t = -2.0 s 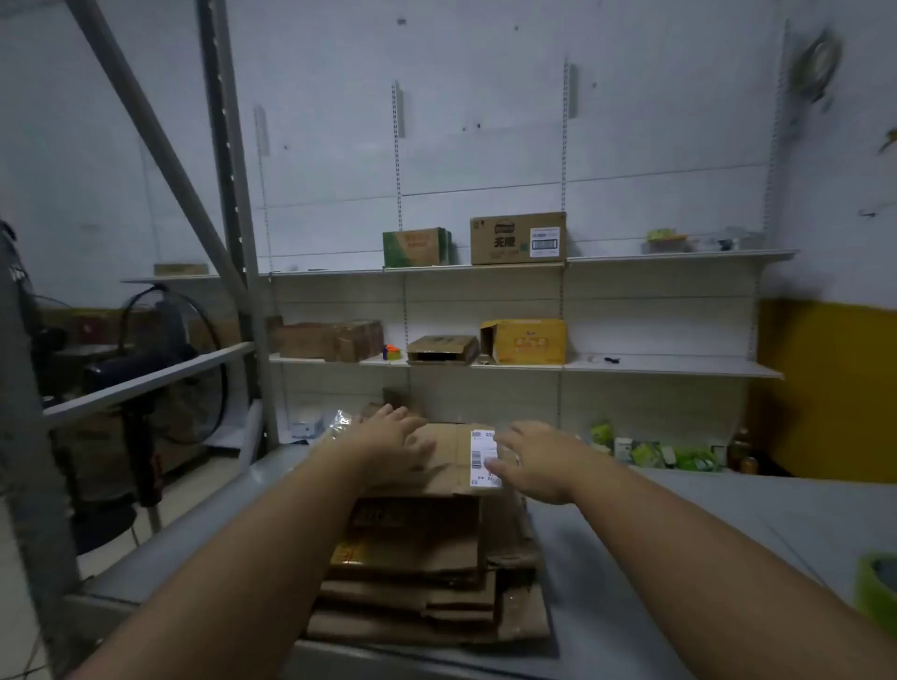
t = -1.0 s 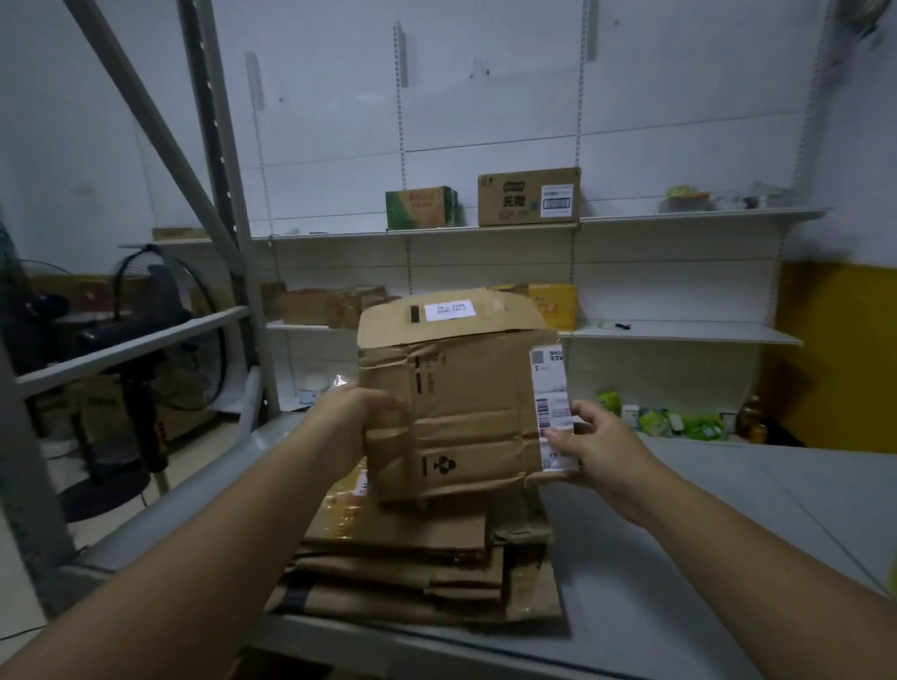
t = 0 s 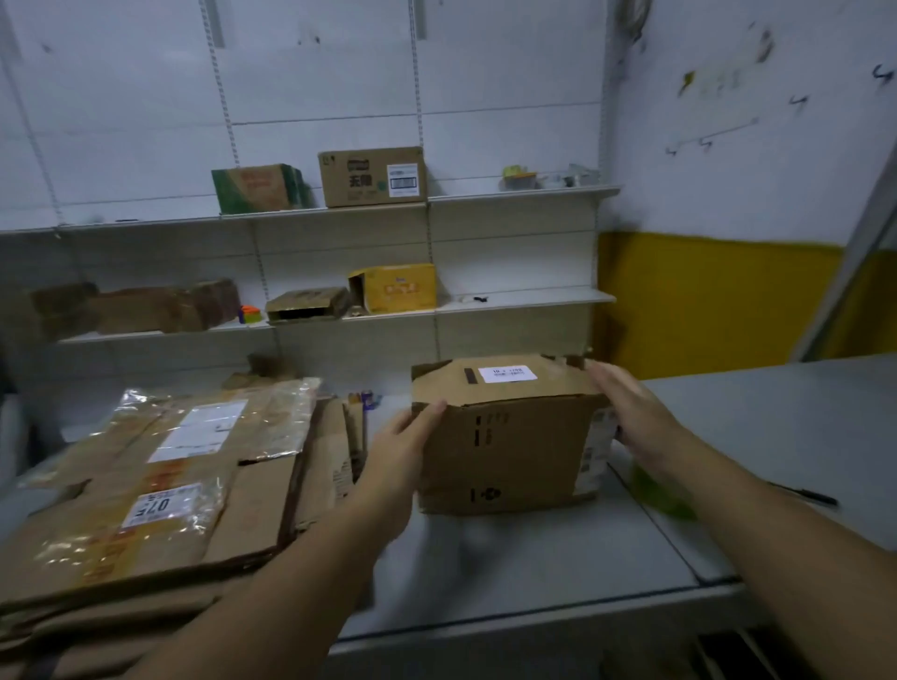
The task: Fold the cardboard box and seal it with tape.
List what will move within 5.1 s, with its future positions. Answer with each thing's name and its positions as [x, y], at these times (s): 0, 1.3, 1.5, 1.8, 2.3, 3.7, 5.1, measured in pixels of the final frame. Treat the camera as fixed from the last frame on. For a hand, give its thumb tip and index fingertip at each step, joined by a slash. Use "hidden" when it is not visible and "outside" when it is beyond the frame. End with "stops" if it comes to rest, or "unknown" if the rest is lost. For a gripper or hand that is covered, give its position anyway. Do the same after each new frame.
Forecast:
small brown cardboard box: [510, 437] [509, 448] [509, 444] [506, 449] [508, 453] [499, 403] [479, 400]
left hand: [440, 397]/[445, 404] [450, 394]/[446, 400] [453, 381]/[452, 391] [466, 415]/[444, 380] [417, 410]/[414, 398] [465, 401]/[498, 369] [397, 353]/[431, 346]
right hand: [589, 352]/[573, 364] [567, 377]/[562, 375] [557, 369]/[551, 384] [558, 381]/[550, 391] [560, 380]/[555, 387] [472, 341]/[515, 303] [544, 432]/[524, 356]

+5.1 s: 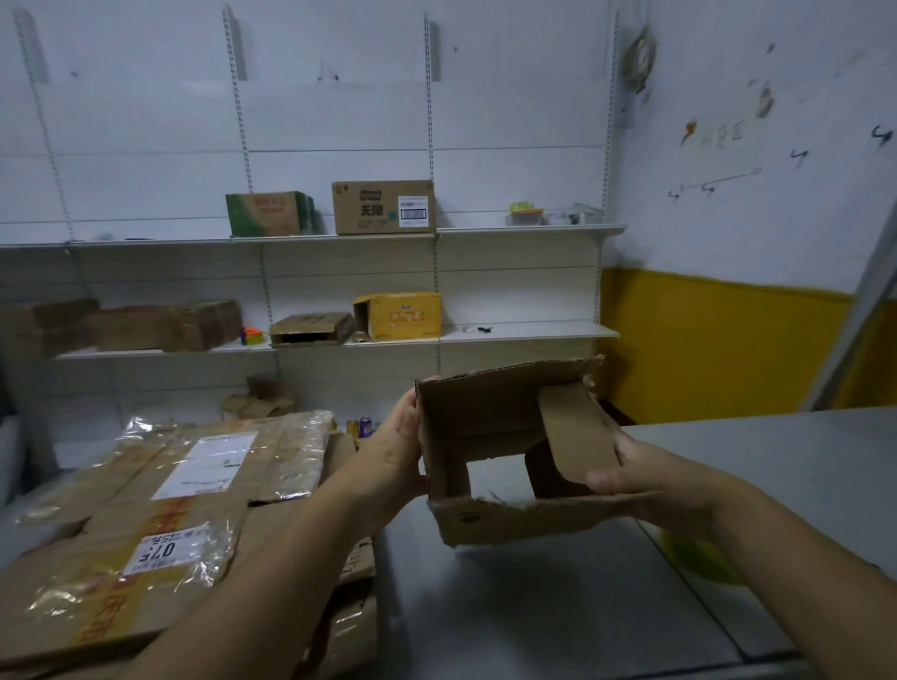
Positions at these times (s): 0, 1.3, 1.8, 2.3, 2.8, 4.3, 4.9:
small brown cardboard box: [516, 451] [501, 462] [517, 467] [516, 478] [510, 434] [498, 448] [524, 522]
left hand: [437, 402]/[461, 390] [451, 421]/[467, 368] [471, 466]/[486, 405] [470, 445]/[494, 431] [506, 488]/[499, 377] [471, 436]/[448, 386] [490, 539]/[486, 451]
right hand: [593, 494]/[556, 403] [546, 491]/[555, 386] [563, 468]/[558, 411] [578, 449]/[576, 420] [565, 359]/[566, 361] [545, 475]/[546, 482] [603, 579]/[602, 601]

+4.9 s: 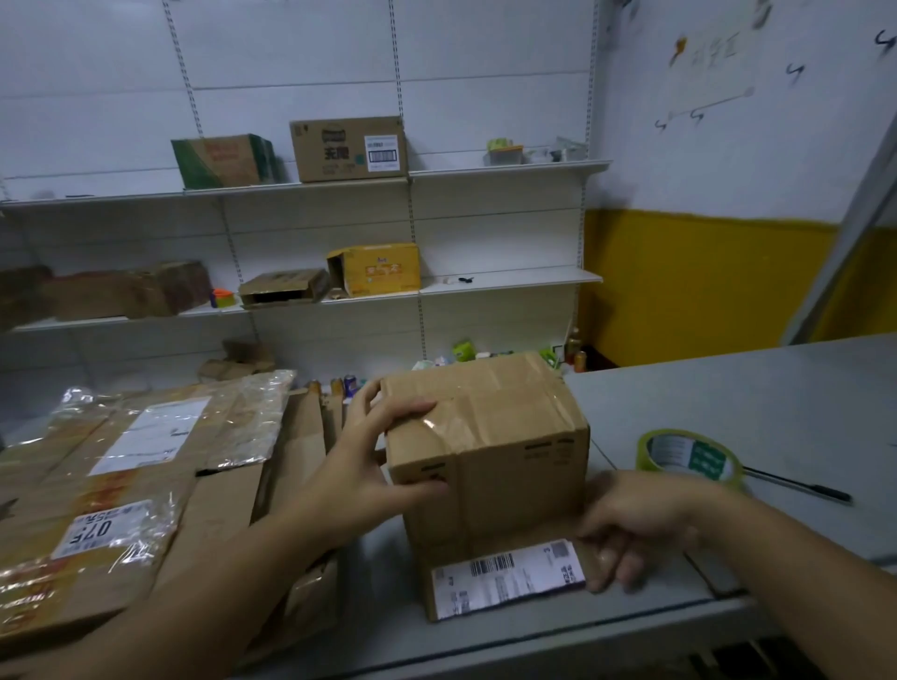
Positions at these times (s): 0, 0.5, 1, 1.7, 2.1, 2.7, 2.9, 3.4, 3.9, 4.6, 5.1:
small brown cardboard box: [491, 477] [485, 488] [507, 495] [526, 484] stops
yellow-green tape roll: [690, 467] [690, 467] [690, 467] [675, 361] [526, 346] [518, 343] [519, 345] [509, 346] [526, 355] [532, 352] [542, 339]
left hand: [450, 499]/[444, 406] [447, 558]/[443, 449] [469, 538]/[471, 449] [488, 427]/[506, 429] [531, 404]/[487, 286] [486, 365]/[472, 316] [501, 385]/[483, 312] [500, 386]/[478, 314] [491, 384]/[508, 329] [490, 382]/[502, 342] [492, 363]/[494, 307]

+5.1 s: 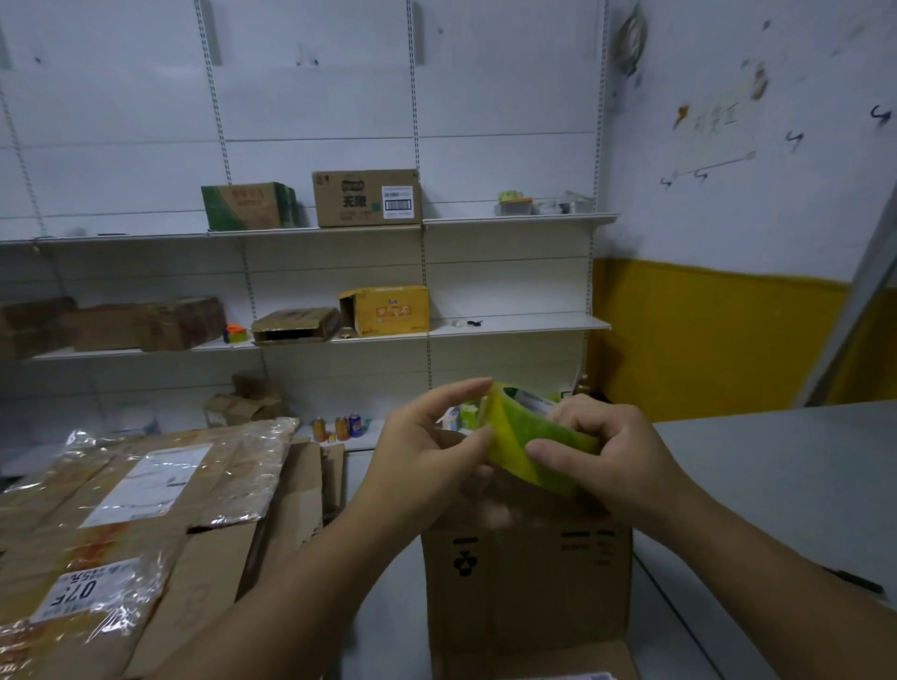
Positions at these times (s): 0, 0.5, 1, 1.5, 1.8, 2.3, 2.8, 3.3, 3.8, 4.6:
yellow-green tape roll: [540, 440] [544, 435] [550, 458] [553, 447] [568, 431] [590, 424] [557, 430] [571, 403] [563, 391] [670, 424]
left hand: [495, 433]/[498, 376] [496, 425]/[497, 417] [476, 411]/[487, 412] [495, 417]/[515, 410] [493, 399]/[517, 382] [477, 376]/[495, 402] [524, 380]/[527, 371] [486, 445]/[492, 435] [431, 431]/[456, 398] [403, 409]/[428, 384]
right hand: [528, 448]/[553, 464] [526, 450]/[550, 458] [555, 474]/[595, 488] [574, 449]/[560, 458] [527, 426]/[566, 446] [619, 434]/[586, 434] [630, 417]/[577, 361] [569, 339]/[537, 339] [555, 366]/[527, 334] [682, 417]/[617, 367]

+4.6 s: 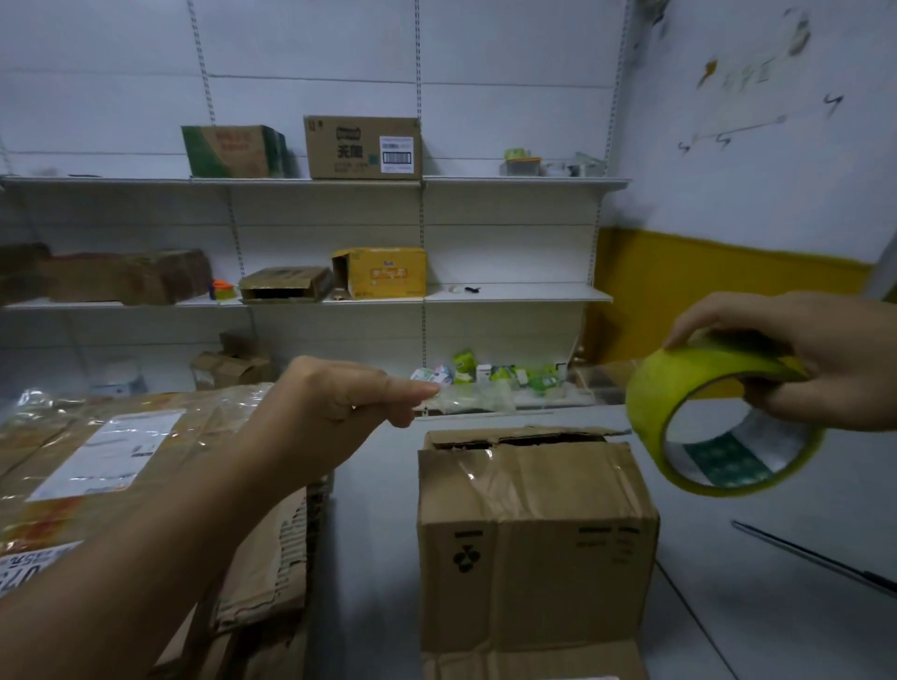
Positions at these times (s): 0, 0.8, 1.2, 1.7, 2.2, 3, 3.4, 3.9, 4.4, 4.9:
yellow-green tape roll: [725, 415] [735, 429] [736, 412] [734, 406] [742, 371] [778, 420] [806, 368] [716, 232] [676, 242] [697, 361]
left hand: [402, 384]/[433, 354] [412, 396]/[403, 393] [445, 410]/[450, 371] [495, 425]/[490, 422] [509, 474]/[516, 440] [501, 490]/[508, 439] [492, 453]/[532, 426] [579, 363]/[585, 345] [600, 427]/[634, 362] [466, 408]/[476, 417]
right hand: [735, 407]/[665, 344] [656, 429]/[581, 402] [665, 400]/[607, 387] [665, 412]/[604, 382] [682, 373]/[620, 344] [698, 408]/[644, 384] [739, 335]/[670, 287] [705, 129]/[626, 117] [713, 112]/[604, 113] [648, 318]/[616, 282]

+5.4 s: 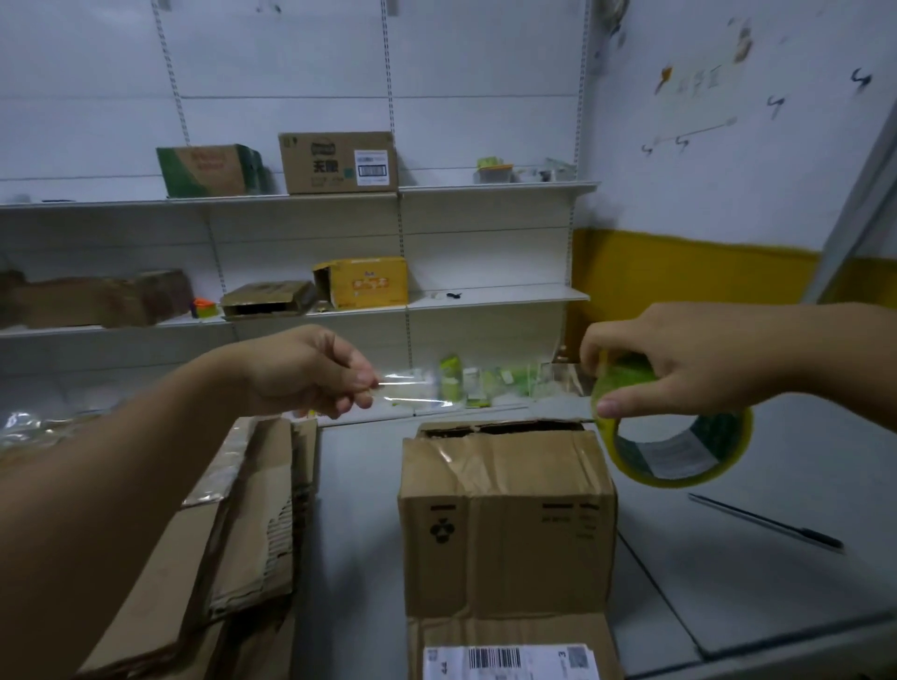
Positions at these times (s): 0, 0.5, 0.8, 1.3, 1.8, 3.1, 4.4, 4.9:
small brown cardboard box: [507, 526] [507, 526] [507, 526] [507, 526] [507, 526] [507, 526] [458, 531] [434, 542]
yellow-green tape roll: [673, 421] [658, 428] [643, 394] [691, 413] [690, 436] [665, 547] [572, 549] [572, 549]
slim metal utility knife: [765, 520] [765, 520] [765, 520] [765, 520] [765, 520] hidden [735, 509] [715, 478]
left hand: [374, 394]/[374, 396] [379, 398]/[383, 403] [357, 387]/[366, 387] [345, 404]/[356, 403] [328, 448]/[332, 447] [433, 523]/[424, 492] [524, 537]/[504, 428] [530, 532]/[501, 430]
right hand: [580, 413]/[573, 380] [607, 446]/[595, 393] [672, 381]/[620, 347] [619, 432]/[609, 398] [622, 476]/[611, 446] [600, 550]/[594, 521] [739, 503]/[764, 498] [710, 484]/[700, 487]

